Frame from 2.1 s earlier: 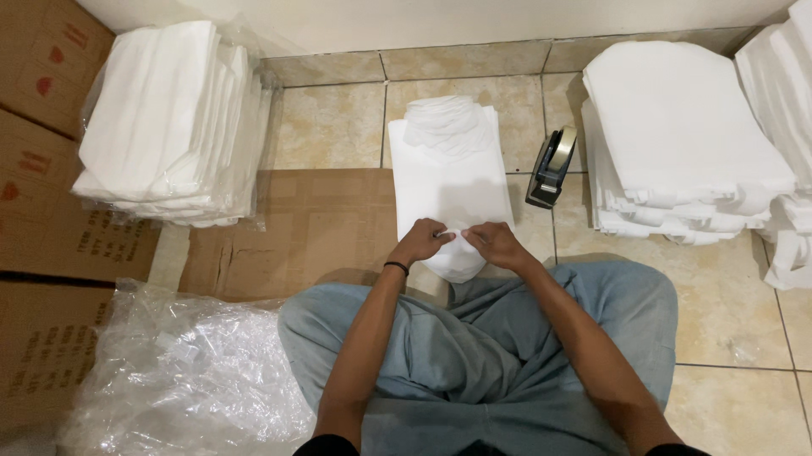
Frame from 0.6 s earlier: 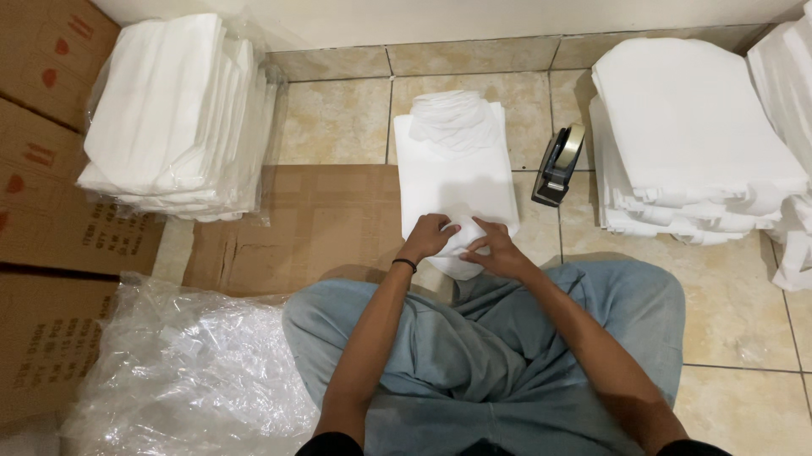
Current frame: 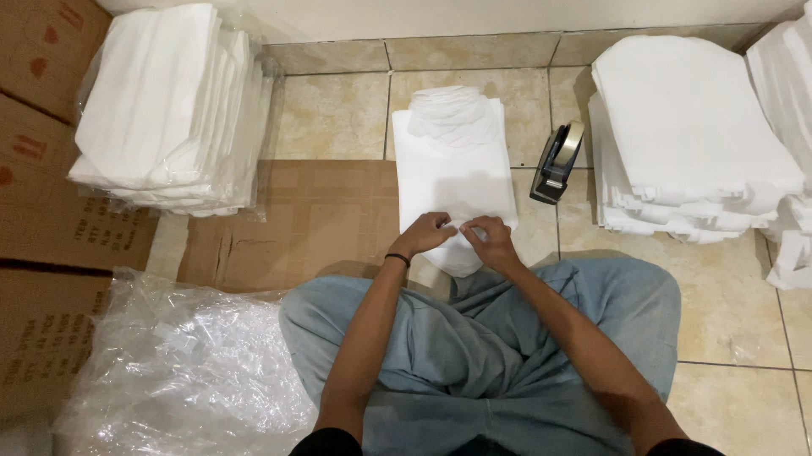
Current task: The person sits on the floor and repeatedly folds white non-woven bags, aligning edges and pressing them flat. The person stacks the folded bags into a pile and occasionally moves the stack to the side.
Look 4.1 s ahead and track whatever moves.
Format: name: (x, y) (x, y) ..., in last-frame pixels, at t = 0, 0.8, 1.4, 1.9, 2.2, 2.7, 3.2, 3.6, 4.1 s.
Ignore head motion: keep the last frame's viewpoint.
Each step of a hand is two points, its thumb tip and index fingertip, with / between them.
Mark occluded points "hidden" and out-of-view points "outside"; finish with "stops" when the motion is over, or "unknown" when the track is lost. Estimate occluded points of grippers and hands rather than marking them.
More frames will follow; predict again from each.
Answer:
left hand: (457, 228)/(448, 233) (457, 229)/(452, 228) (458, 230)/(452, 231) (461, 230)/(453, 230) (459, 231)/(453, 219) stops
right hand: (462, 228)/(463, 226) (453, 272)/(450, 252) (460, 232)/(459, 235) (461, 228)/(464, 231) (456, 233)/(467, 225) (450, 268)/(452, 254) (455, 255)/(457, 252) (457, 238)/(457, 236) (459, 236)/(461, 236)

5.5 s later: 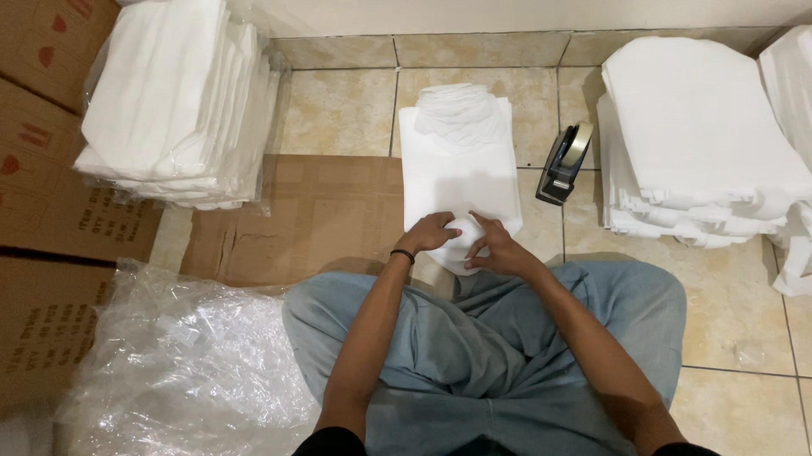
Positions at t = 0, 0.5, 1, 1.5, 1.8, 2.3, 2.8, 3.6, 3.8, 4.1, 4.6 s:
right hand: (462, 268)/(469, 212) (464, 240)/(468, 239) (464, 235)/(468, 235) (457, 258)/(462, 254) (461, 269)/(460, 257) (461, 262)/(464, 258) (464, 244)/(462, 244) (464, 242)/(464, 240) (463, 261)/(471, 257) (464, 282)/(457, 257) (461, 254)/(461, 215)

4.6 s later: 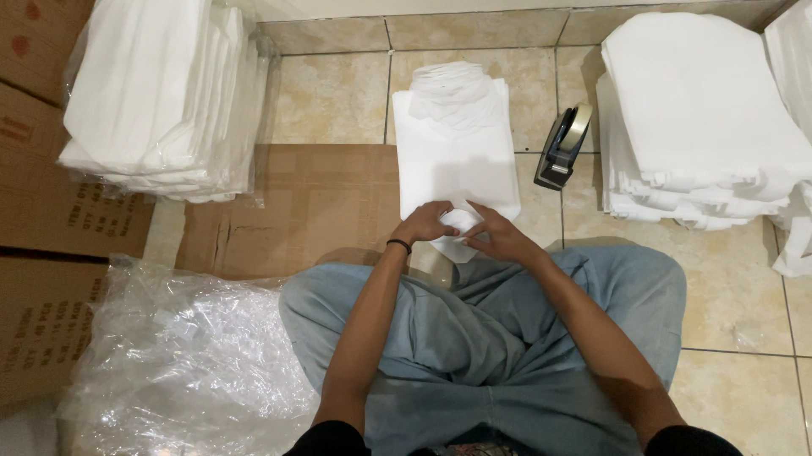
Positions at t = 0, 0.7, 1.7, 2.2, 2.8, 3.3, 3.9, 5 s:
stack of white non-woven bags: (455, 151) (455, 151) (454, 148) (454, 145) (454, 141) (457, 131) (459, 123) (459, 123)
left hand: (461, 233)/(456, 220) (456, 227)/(457, 216) (460, 229)/(455, 212) (459, 220)/(455, 200) (452, 227)/(450, 194) (452, 216)/(460, 199) (452, 229)/(455, 203) (446, 190)/(450, 190)
right hand: (460, 241)/(460, 201) (462, 229)/(460, 226) (464, 238)/(462, 231) (465, 225)/(465, 223) (465, 223)/(463, 218) (478, 222)/(472, 200) (476, 232)/(468, 196) (475, 208)/(469, 203)

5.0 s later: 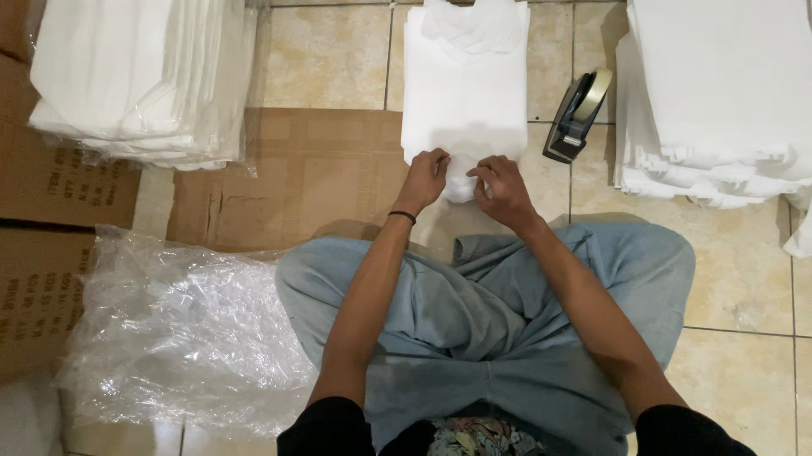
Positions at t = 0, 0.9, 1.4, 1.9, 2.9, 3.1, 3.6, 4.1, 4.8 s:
right hand: (478, 181)/(471, 174) (472, 156)/(468, 155) (466, 174)/(465, 171) (463, 172)/(462, 174) (467, 172)/(465, 171) (468, 165)/(465, 166) (471, 188)/(469, 178) (468, 166)/(466, 165) (458, 184)/(461, 180)

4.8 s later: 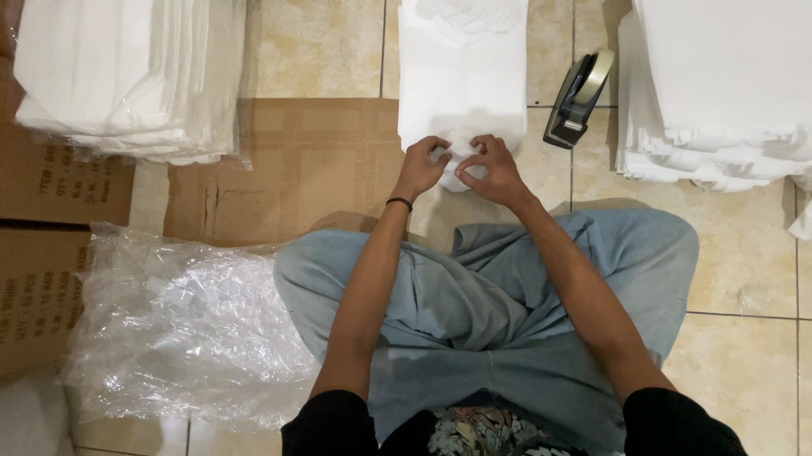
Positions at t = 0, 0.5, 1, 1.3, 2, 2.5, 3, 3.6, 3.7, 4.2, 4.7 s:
right hand: (459, 174)/(462, 171) (462, 162)/(462, 161) (470, 166)/(471, 161) (471, 178)/(467, 168) (471, 176)/(470, 169) (472, 162)/(472, 161) (473, 159)/(474, 155) (473, 178)/(472, 174) (472, 178)/(472, 173) (472, 168)/(471, 165) (474, 159)/(473, 156)

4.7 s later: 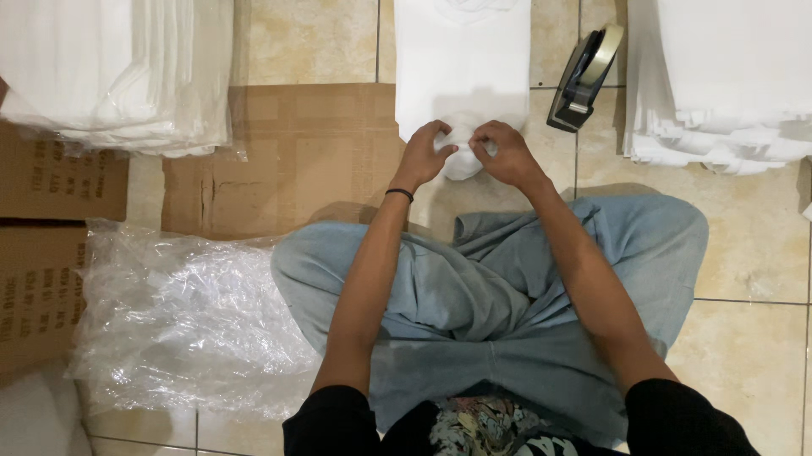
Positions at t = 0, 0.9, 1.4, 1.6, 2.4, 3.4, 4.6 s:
right hand: (472, 146)/(472, 142) (471, 146)/(468, 141) (474, 177)/(468, 166) (471, 174)/(464, 167) (474, 149)/(471, 144) (463, 173)/(463, 168) (465, 188)/(465, 170)

